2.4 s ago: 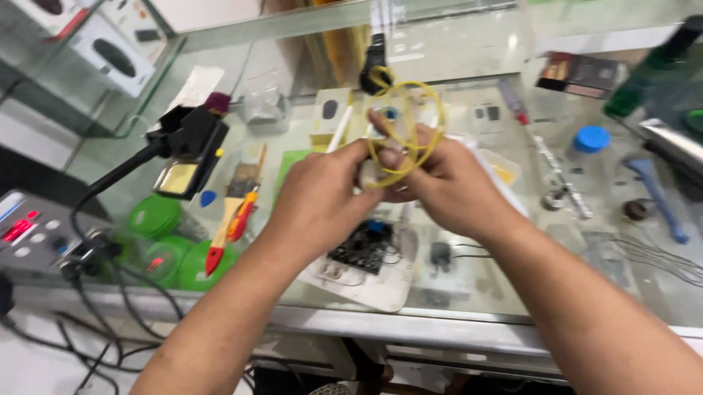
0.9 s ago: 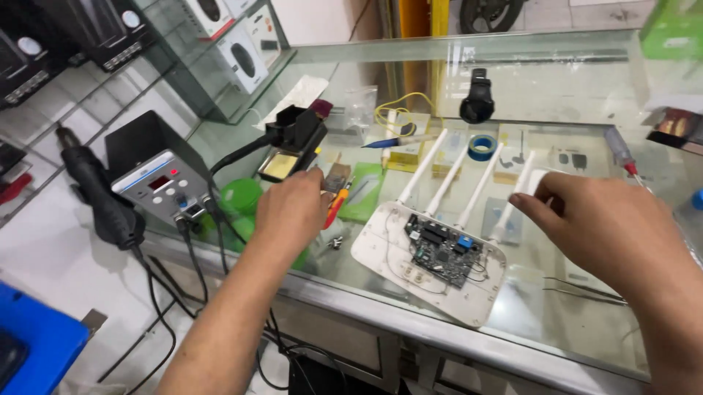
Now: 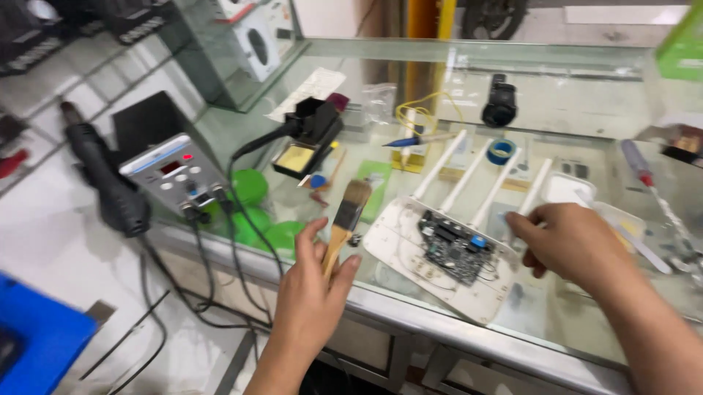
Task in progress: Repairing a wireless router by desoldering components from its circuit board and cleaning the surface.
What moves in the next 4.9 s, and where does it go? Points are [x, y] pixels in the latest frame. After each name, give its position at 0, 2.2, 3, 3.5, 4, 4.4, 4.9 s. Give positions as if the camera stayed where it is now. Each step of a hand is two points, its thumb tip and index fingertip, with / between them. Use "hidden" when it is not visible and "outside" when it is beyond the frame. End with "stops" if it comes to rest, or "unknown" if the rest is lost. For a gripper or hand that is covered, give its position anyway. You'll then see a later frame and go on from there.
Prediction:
wooden paintbrush with red tip: [343, 225] [308, 197] [308, 197] [308, 197] [308, 197] [308, 197] [338, 200]
open white router with four antennas: [448, 248] [448, 248] [448, 248] [448, 248] [448, 248] [448, 248] [460, 260]
left hand: [350, 257]/[327, 226] [289, 340]/[292, 346] [300, 302]/[302, 309] [295, 298]/[297, 305] [353, 347]/[353, 359] [387, 386]/outside [328, 229]/[329, 186]
right hand: [508, 218]/[522, 255] [123, 96]/[156, 99] [106, 95]/[155, 116] [138, 59]/[158, 58] [454, 139]/[451, 121] [521, 197]/[532, 218] [523, 208]/[539, 210]

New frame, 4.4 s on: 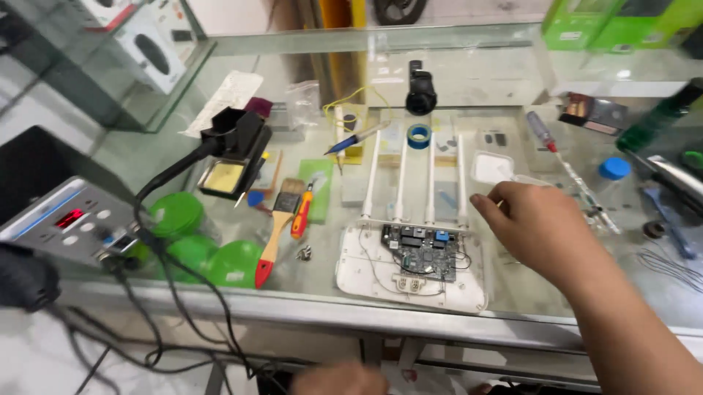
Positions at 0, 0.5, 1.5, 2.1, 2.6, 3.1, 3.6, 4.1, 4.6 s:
wooden paintbrush with red tip: [280, 225] [303, 223] [355, 153] [414, 89] [444, 103] [519, 188] [492, 223] [433, 154] [485, 190]
open white router with four antennas: [414, 256] [433, 264] [482, 195] [524, 143] [535, 138] [500, 161] [503, 163] [518, 152] [515, 153]
left hand: outside [295, 257]/[291, 212] [379, 182]/[373, 180] [436, 114]/[436, 104] [457, 172]/[472, 133] [520, 201]/[532, 159] [495, 211]/[516, 210] [445, 155]/[457, 124] [487, 212]/[511, 188]
right hand: [478, 200]/[491, 217] [482, 207]/[497, 206] [595, 114]/[566, 81] [653, 127]/[543, 138] [660, 113]/[557, 117] [607, 138]/[528, 140] [600, 146]/[533, 139] [626, 136]/[558, 126] [631, 129]/[554, 127]

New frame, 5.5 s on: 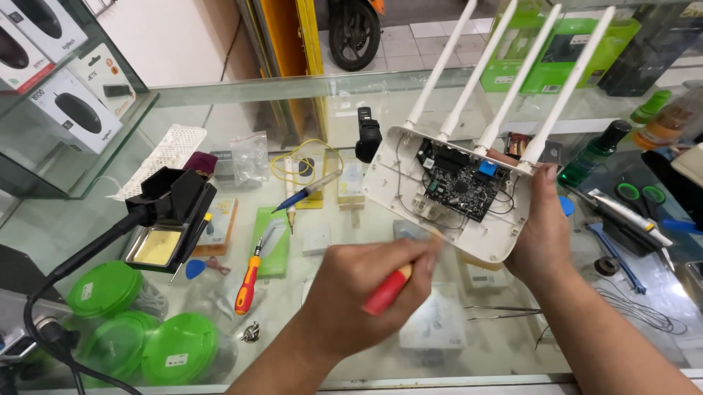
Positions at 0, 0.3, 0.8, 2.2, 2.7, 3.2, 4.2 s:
wooden paintbrush with red tip: [417, 259] [425, 270] [339, 187] [180, 212] [215, 193] [254, 216] [348, 230]
open white router with four antennas: [453, 185] [460, 172] [454, 184] [380, 366] [359, 330] [364, 325] [364, 325]
green bottle with black cap: [592, 156] [592, 156] [592, 156] [592, 156] [592, 156] [592, 156] [395, 226]
left hand: [430, 263]/[437, 251] [428, 263]/[447, 260] [356, 197]/[359, 165] [144, 182]/[147, 199] [179, 169]/[218, 181] [219, 179]/[247, 161] [374, 230]/[377, 203]
right hand: [547, 163]/[493, 148] [561, 167]/[505, 144] [559, 173]/[494, 153] [440, 304]/[428, 318] [410, 281]/[419, 293] [572, 347]/[582, 344] [376, 253]/[377, 225]

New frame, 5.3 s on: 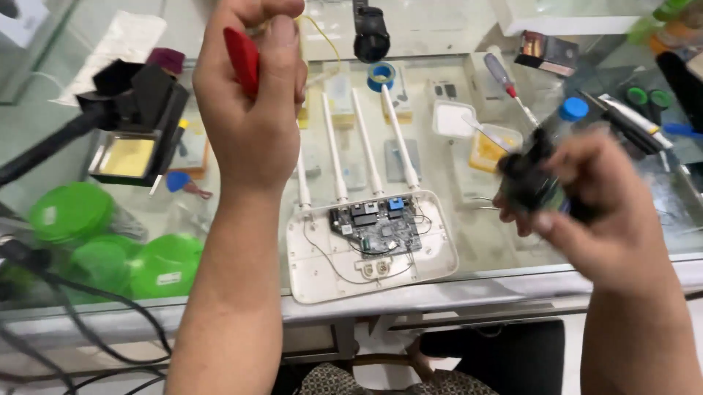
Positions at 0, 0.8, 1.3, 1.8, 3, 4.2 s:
wooden paintbrush with red tip: [255, 53] [291, 65] [267, 69] [257, 67] [241, 68] [328, 74]
green bottle with black cap: [540, 187] [493, 250] [447, 253] [350, 251] [558, 55] [505, 83]
left hand: [284, 26]/[299, 19] [318, 45]/[337, 55] [284, 48]/[269, 97] [270, 54]/[259, 99] [243, 25]/[277, 41] [357, 60]/[358, 71]
right hand: [534, 220]/[540, 174] [495, 272]/[475, 236] [440, 278]/[422, 238] [356, 269]/[329, 239] [561, 55]/outside [488, 216]/[556, 97]

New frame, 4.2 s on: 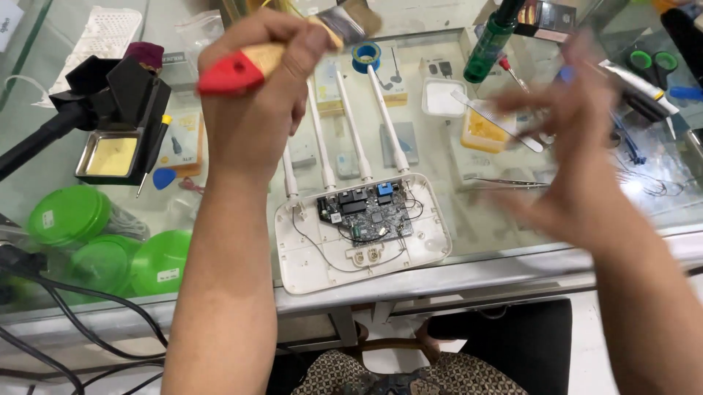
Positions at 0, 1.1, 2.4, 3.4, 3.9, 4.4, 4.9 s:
wooden paintbrush with red tip: [291, 50] [434, 222] [405, 244] [382, 197] [346, 186] [365, 211] [363, 219]
left hand: [319, 32]/[323, 45] [453, 208]/[420, 221] [417, 263]/[393, 264] [417, 209]/[383, 216] [374, 198]/[347, 220] [381, 221]/[349, 220] [384, 225]/[363, 226]
right hand: [475, 192]/[539, 58] [424, 271]/[440, 141] [426, 283]/[430, 147] [428, 280]/[417, 155] stops

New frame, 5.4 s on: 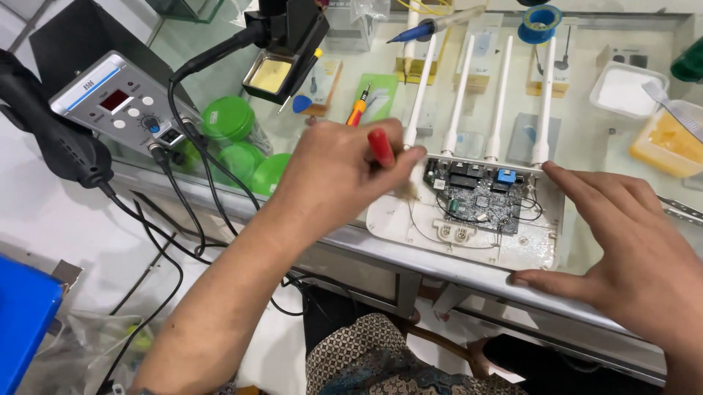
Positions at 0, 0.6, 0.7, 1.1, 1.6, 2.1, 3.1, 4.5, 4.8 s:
wooden paintbrush with red tip: [392, 166] [400, 196] [375, 163] [374, 177] [375, 170] [377, 165] [403, 211] [557, 191] [584, 207]
left hand: [423, 162]/[388, 191] [424, 172]/[408, 201] [406, 157]/[393, 181] [396, 163]/[374, 198] [402, 163]/[378, 194] [405, 158]/[373, 189] [442, 194]/[404, 231] [598, 194]/[561, 214] [615, 199]/[569, 223]
right hand: [518, 285]/[549, 163] [518, 286]/[548, 164] [518, 284]/[548, 165] [517, 283]/[548, 163] [518, 281]/[550, 160] [518, 282]/[550, 160] [516, 285]/[546, 162] [513, 288]/[550, 191] [514, 291]/[553, 183]

